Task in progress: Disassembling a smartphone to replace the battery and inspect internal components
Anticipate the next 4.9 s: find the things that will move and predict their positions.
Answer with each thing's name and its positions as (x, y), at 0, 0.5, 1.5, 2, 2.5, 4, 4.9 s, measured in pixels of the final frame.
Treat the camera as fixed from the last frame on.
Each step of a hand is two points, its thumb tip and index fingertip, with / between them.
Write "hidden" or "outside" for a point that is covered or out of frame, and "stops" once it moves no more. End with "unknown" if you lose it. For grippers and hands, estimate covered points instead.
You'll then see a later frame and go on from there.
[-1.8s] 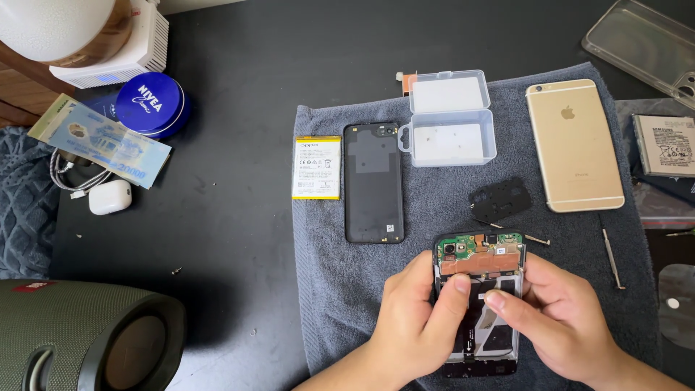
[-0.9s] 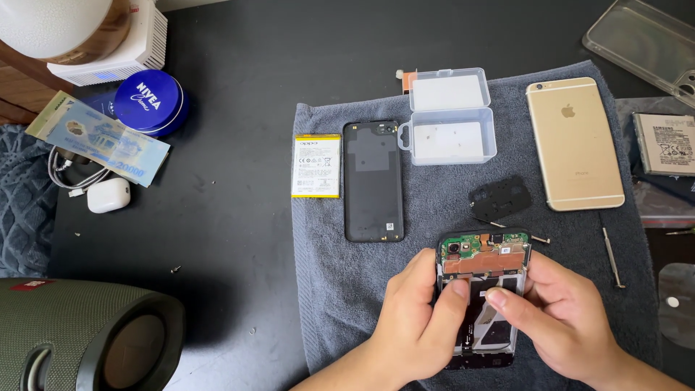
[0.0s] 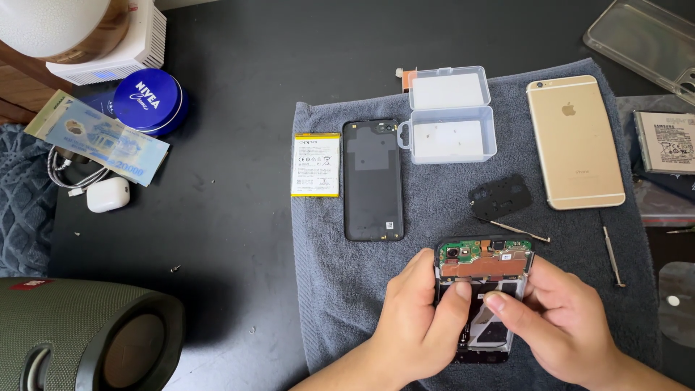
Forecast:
opened smartphone with exposed circuit board: (482, 301) (480, 300) (486, 303) (483, 302) (480, 301) (498, 272) (488, 284)
left hand: (459, 280)/(476, 262) (457, 284)/(475, 268) (461, 282)/(440, 222) (459, 286)/(445, 226) (457, 299)/(452, 245) (463, 285)/(479, 292) (477, 299)/(451, 219)
right hand: (494, 300)/(473, 262) (491, 303)/(475, 268) (492, 308)/(496, 282) (489, 317)/(485, 287) (484, 334)/(476, 285) (501, 254)/(482, 219) (508, 247)/(509, 245)

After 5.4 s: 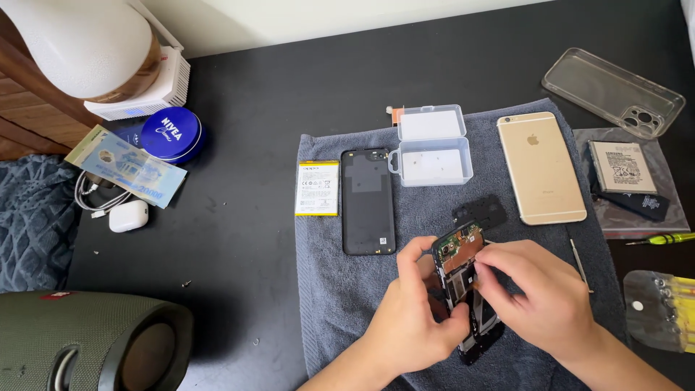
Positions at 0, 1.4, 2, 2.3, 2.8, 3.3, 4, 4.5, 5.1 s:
opened smartphone with exposed circuit board: (468, 292) (463, 281) (458, 280) (458, 280) (458, 280) (457, 280) (453, 287) (451, 297) (453, 300)
left hand: (463, 308)/(435, 241) (445, 285)/(426, 216) (437, 282)/(452, 237) (435, 293)/(436, 283) (425, 276)/(416, 258) (431, 276)/(416, 254) (426, 269)/(405, 234) (422, 275)/(409, 230) (423, 275)/(414, 232)
right hand: (484, 262)/(480, 258) (490, 293)/(489, 292) (475, 275)/(461, 250) (468, 272)/(456, 242) (463, 277)/(464, 280) (488, 268)/(494, 270) (499, 255)/(496, 243) (497, 250)/(499, 244) (505, 249)/(502, 242)

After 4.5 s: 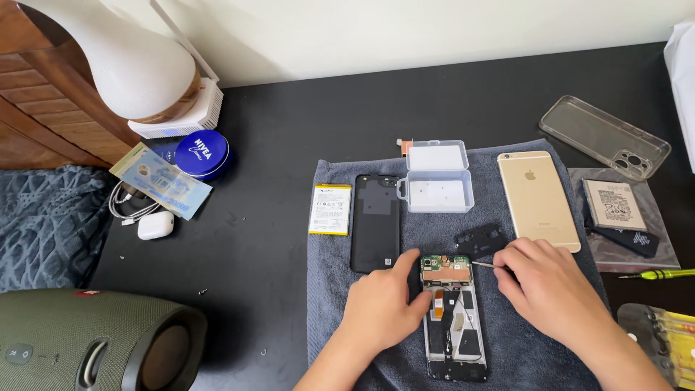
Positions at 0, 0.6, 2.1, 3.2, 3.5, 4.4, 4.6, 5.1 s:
left hand: (426, 293)/(414, 251) (426, 293)/(419, 253) (416, 298)/(422, 271) (426, 304)/(425, 272) (428, 300)/(425, 271) (428, 296)/(429, 260) (432, 271)/(436, 261) (418, 267)/(413, 282)
right hand: (497, 275)/(499, 270) (505, 275)/(502, 268) (510, 273)/(507, 267) (507, 269)/(499, 258) (495, 287)/(487, 279) (486, 303)/(474, 271) (482, 291)/(464, 261) (468, 290)/(453, 253)

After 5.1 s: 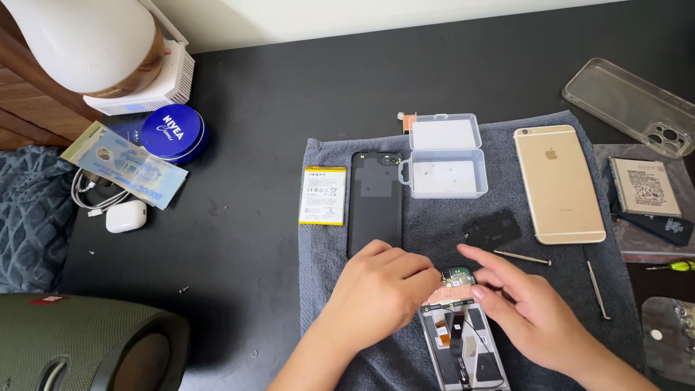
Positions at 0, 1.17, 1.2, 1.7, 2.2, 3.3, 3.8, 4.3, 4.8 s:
opened smartphone with exposed circuit board: (462, 331) (472, 341) (473, 341) (471, 343) (472, 344) (465, 337) stops
left hand: (423, 272)/(417, 290) (439, 290)/(428, 300) (439, 290)/(428, 301) (447, 291)/(429, 298) (470, 293)/(425, 291) (434, 245)/(429, 242) (422, 246)/(431, 242) (427, 248)/(426, 234) (434, 258)/(433, 258)
right hand: (478, 292)/(461, 249) (477, 292)/(475, 288) stops

